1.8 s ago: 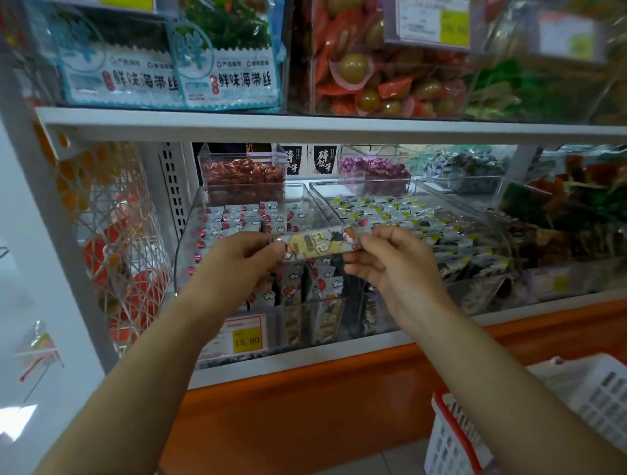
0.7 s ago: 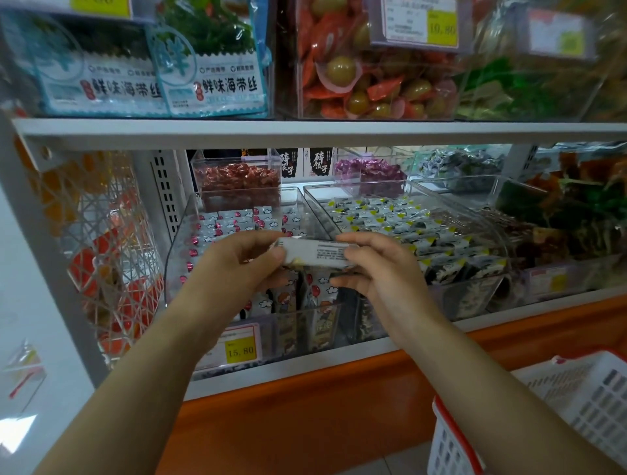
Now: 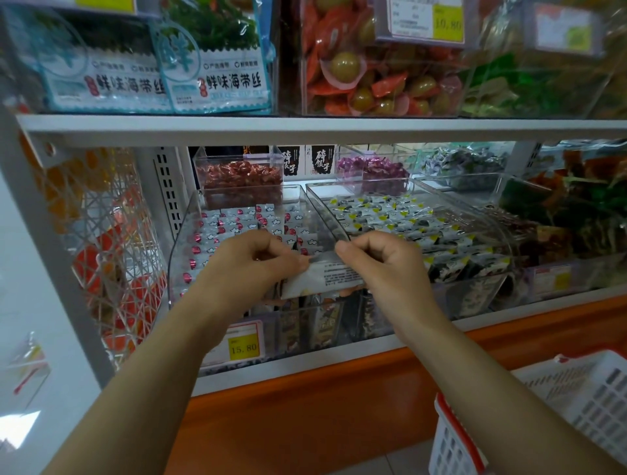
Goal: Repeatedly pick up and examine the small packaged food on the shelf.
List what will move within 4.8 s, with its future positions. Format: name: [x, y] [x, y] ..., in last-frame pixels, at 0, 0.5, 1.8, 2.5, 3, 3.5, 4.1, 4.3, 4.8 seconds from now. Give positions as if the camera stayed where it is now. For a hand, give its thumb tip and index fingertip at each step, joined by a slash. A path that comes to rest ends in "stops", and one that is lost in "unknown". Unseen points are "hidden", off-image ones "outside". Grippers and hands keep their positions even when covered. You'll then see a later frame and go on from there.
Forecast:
small cartoon-printed snack packet: [321, 275] [328, 265] [289, 225] [281, 243] hidden hidden hidden hidden hidden
small cartoon-printed snack packet: hidden hidden hidden hidden hidden hidden [270, 224] [274, 205] [315, 240]
left hand: [306, 254]/[297, 266] [308, 265]/[315, 254] [294, 265]/[291, 263] [276, 264]/[277, 250] [293, 276]/[296, 269] [282, 263]/[279, 271] [252, 247]/[255, 244] [231, 234]/[233, 213] [269, 233]/[280, 240]
right hand: [337, 244]/[340, 265] [353, 237]/[342, 257] [282, 215]/[293, 199] [294, 228]/[275, 234] [299, 221]/[279, 227] [292, 219]/[274, 222] [279, 205]/[275, 211] [292, 183]/[292, 187] [355, 234]/[350, 235]

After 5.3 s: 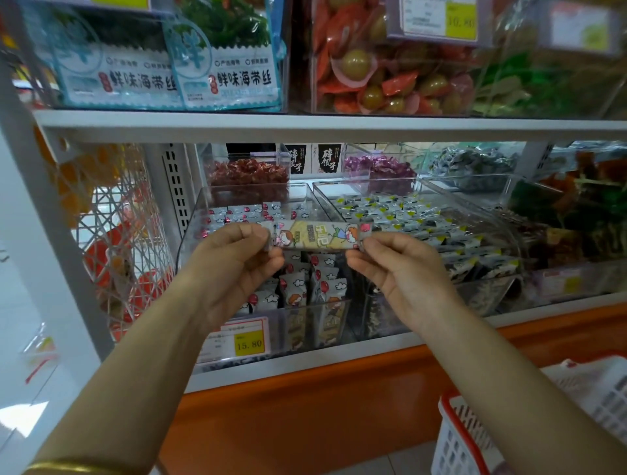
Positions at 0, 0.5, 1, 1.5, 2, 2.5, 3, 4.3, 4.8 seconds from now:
small cartoon-printed snack packet: [315, 235] [329, 247] [333, 263] [338, 257] [338, 236] [360, 224] [303, 212] hidden hidden
left hand: [268, 227]/[270, 234] [305, 248]/[302, 222] [316, 243]/[320, 242] [317, 241]/[321, 244] [300, 231]/[284, 202] [299, 239]/[288, 245] [300, 255]/[289, 241] [276, 245]/[264, 229] [268, 224]/[257, 199]
right hand: [363, 241]/[358, 238] [354, 236]/[352, 232] [352, 234]/[358, 254] [358, 233]/[357, 252] [352, 227]/[354, 214] [367, 213]/[383, 214] [302, 201]/[312, 187] [283, 204]/[280, 206] [348, 205]/[352, 209]

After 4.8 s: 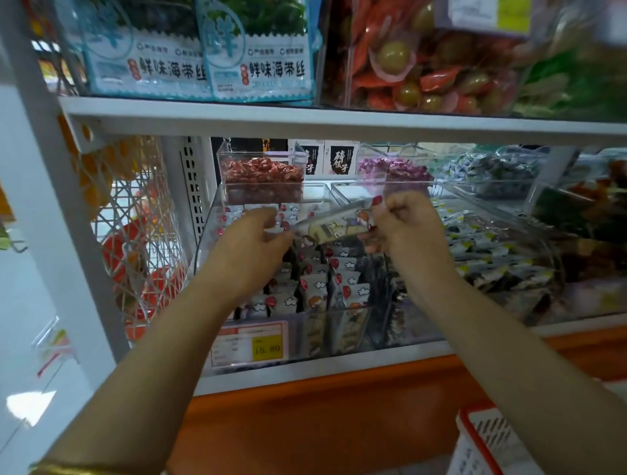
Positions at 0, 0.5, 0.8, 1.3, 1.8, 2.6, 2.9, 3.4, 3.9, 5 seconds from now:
small cartoon-printed snack packet: [333, 225] [339, 237] [337, 231] [333, 244] [354, 260] [348, 268] [351, 270] [366, 230] [376, 226] [292, 208]
left hand: [290, 223]/[278, 197] [282, 228]/[291, 240] [279, 223]/[289, 228] [294, 233]/[294, 234] [326, 262]/[336, 221] [332, 258]/[331, 250] [327, 259]/[332, 247] [292, 215]/[295, 217] [312, 238]/[300, 225] [302, 244]/[292, 244]
right hand: [374, 206]/[379, 210] [384, 234]/[376, 240] [386, 237]/[379, 238] [381, 234]/[375, 237] [380, 235]/[376, 250] [370, 239]/[367, 251] [376, 244]/[371, 263] [380, 222]/[384, 222] [391, 215]/[395, 230] [293, 204]/[308, 201]

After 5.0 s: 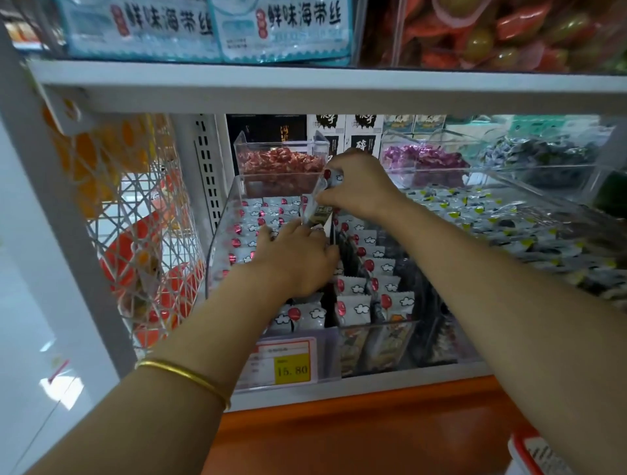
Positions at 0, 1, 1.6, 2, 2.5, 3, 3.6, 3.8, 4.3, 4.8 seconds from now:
small cartoon-printed snack packet: hidden hidden [381, 242] [382, 249] [383, 249] [393, 267] [397, 278] [402, 272] [396, 236] [389, 179]
left hand: [329, 243]/[317, 242] [326, 235]/[311, 234] [335, 240]/[334, 230] [328, 228]/[334, 257] [319, 224]/[336, 240] [357, 247]/[370, 230] [364, 241]/[373, 261] [380, 244]/[385, 254] [358, 229]/[372, 235] [305, 215]/[313, 212]
right hand: [318, 196]/[336, 193] [322, 199]/[319, 206] [436, 211]/[437, 223] [432, 244]/[424, 248] [440, 245]/[443, 240] [421, 248]/[419, 243] [429, 237]/[420, 260] [438, 230]/[431, 262] [419, 243]/[428, 210] [386, 171]/[402, 167]

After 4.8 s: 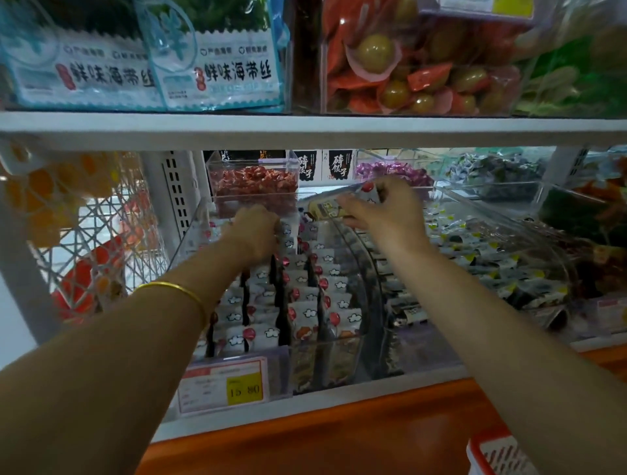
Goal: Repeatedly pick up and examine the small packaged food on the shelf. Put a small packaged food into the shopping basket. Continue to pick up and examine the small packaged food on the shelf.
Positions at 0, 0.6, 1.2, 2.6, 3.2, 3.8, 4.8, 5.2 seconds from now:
small cartoon-printed snack packet: [341, 203] [290, 209] [291, 219] hidden hidden hidden hidden hidden
small cartoon-printed snack packet: hidden hidden hidden [300, 371] [327, 422] [612, 411] outside hidden
left hand: [268, 236]/[277, 232] [263, 238]/[276, 233] [269, 238]/[255, 250] [332, 378]/[310, 359] [327, 456]/[355, 360] [570, 382]/[541, 325] outside [364, 306]/[372, 306]
right hand: [338, 195]/[353, 191] [288, 206]/[293, 200] [290, 203]/[285, 200] [340, 314]/[343, 321] [366, 410]/[369, 413] outside outside [434, 281]/[420, 272]

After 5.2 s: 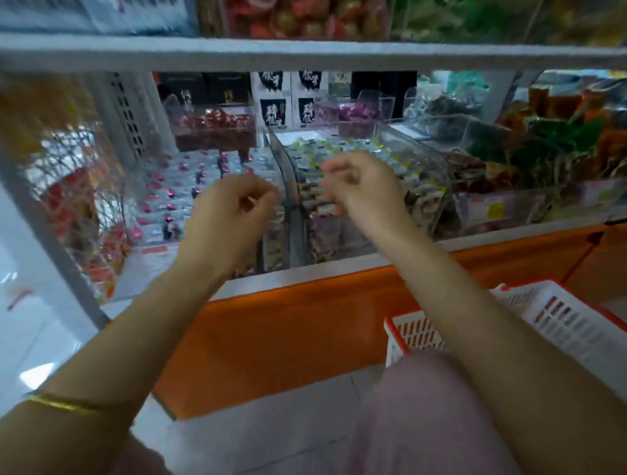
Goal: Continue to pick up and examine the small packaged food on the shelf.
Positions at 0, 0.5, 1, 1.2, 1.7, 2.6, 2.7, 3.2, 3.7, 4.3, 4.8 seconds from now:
small cartoon-printed snack packet: [273, 238] [273, 239] [273, 185] [280, 172] [261, 170] [270, 186] [270, 190] [265, 191] [290, 176] [271, 198] [275, 226]
left hand: [270, 188]/[280, 192] [233, 197]/[241, 185] [239, 177]/[243, 164] [249, 183]/[255, 167] [217, 173]/[229, 172] [240, 184]/[247, 163] [245, 186]/[248, 173] [238, 172]/[245, 185] [246, 185]/[241, 171] [235, 210]/[243, 206] [237, 211]/[243, 206]
right hand: [327, 175]/[319, 170] [259, 217]/[269, 208] [287, 151]/[291, 153] [312, 144]/[312, 150] [300, 181]/[297, 168] [289, 164]/[284, 172] [288, 164]/[284, 179] [282, 163]/[276, 173] [298, 157]/[298, 158] [267, 176]/[268, 155] [260, 205]/[264, 190]

